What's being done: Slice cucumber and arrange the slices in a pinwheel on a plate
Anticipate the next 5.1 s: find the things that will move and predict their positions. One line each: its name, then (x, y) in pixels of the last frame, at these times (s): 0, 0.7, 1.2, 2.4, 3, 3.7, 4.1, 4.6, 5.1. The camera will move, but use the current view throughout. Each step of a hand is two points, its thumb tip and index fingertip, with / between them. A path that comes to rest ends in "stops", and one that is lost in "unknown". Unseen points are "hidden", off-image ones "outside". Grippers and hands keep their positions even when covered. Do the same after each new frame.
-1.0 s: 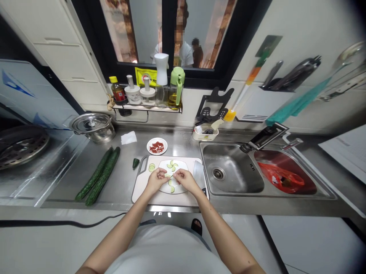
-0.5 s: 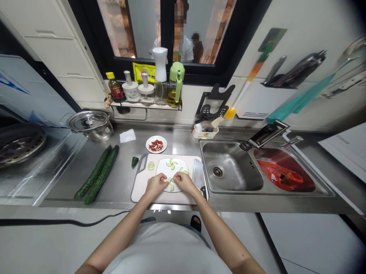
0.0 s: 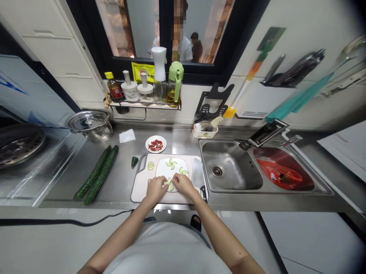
left hand: (167, 184)/(167, 183) (167, 186)/(169, 185) (167, 186)/(170, 186) (166, 185)/(170, 184) (165, 188)/(169, 187) (165, 189)/(169, 187) (164, 190)/(169, 187) (162, 186)/(168, 186) (154, 179)/(160, 176)

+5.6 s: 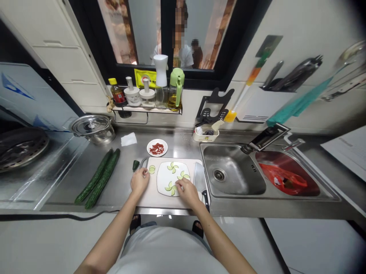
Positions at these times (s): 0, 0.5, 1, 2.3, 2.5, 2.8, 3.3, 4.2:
thin cucumber slice: (152, 170) (152, 170) hidden (166, 171) (166, 171) (164, 169) (162, 169) (162, 172)
right hand: (178, 183)/(176, 185) (180, 183)/(177, 185) (179, 182)/(176, 184) (171, 169)/(168, 171) (169, 171)/(167, 172) (168, 172)/(166, 173) (166, 173)/(165, 174) (165, 175)/(163, 176)

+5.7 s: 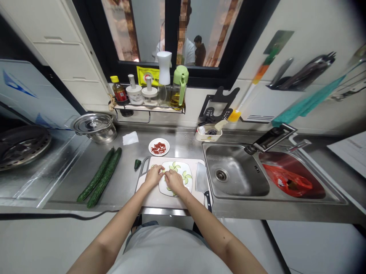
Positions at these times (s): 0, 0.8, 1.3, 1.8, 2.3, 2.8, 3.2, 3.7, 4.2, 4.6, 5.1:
thin cucumber slice: (154, 167) (154, 167) (154, 167) (154, 167) (154, 167) (154, 167) (154, 167) (155, 167) (164, 164) (170, 165) (171, 166)
left hand: (163, 172)/(164, 169) (163, 172)/(165, 169) (163, 173)/(165, 169) (163, 172)/(164, 169) (163, 172)/(164, 169) (151, 168)/(151, 165) (153, 168)/(151, 166) (154, 168)/(153, 166) (164, 164)/(160, 162) (170, 166)/(166, 162) (168, 163)/(166, 161)
right hand: (166, 176)/(166, 176) (167, 178)/(167, 178) (167, 178)/(167, 178) (166, 178)/(166, 178) (167, 177)/(166, 175) (171, 176)/(169, 176) (174, 178)/(172, 178) (175, 178)/(172, 178) (175, 171)/(172, 170) (175, 160)/(173, 160) (173, 160)/(172, 163)

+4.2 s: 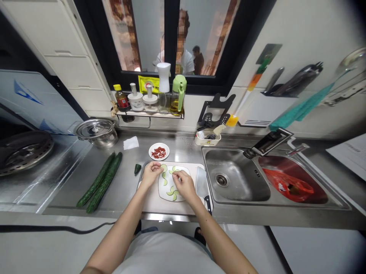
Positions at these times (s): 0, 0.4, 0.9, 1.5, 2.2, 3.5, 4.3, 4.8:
thin cucumber slice: (164, 168) (169, 169) (170, 169) (169, 171) (168, 171) (164, 177) stops
left hand: (164, 168)/(160, 166) (170, 170)/(165, 166) (168, 167)/(165, 165) (168, 167)/(171, 174) (167, 171)/(165, 164) (162, 179)/(162, 177) (162, 180)/(163, 179) (163, 181)/(165, 180)
right hand: (175, 175)/(172, 174) (174, 164)/(172, 164) (172, 164)/(171, 167) (172, 166)/(171, 169) (171, 167)/(171, 169) (169, 175)/(167, 176) stops

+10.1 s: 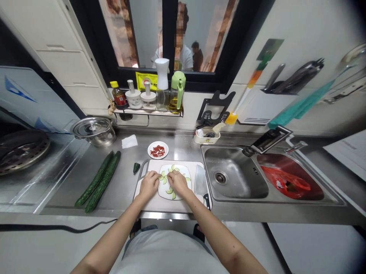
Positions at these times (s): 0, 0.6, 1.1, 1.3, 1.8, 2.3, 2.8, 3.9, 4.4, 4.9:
small red chili piece: hidden hidden hidden (156, 151) (158, 150) (167, 159) (171, 163) (171, 165) (173, 168) (174, 168)
left hand: (156, 179)/(161, 177) (151, 156)/(153, 154) (156, 150)/(156, 151) (157, 150)/(156, 151) (158, 149)/(158, 150) (168, 160)/(165, 157) (172, 165)/(170, 161) (169, 167)/(170, 165) (172, 167)/(172, 167) (172, 168)/(172, 167)
right hand: (169, 176)/(168, 178) (179, 180)/(176, 183) (184, 179)/(182, 181) (184, 179)/(182, 181) (183, 177)/(181, 179) (174, 160)/(172, 160) (174, 165)/(172, 166) (176, 168)/(176, 170) stops

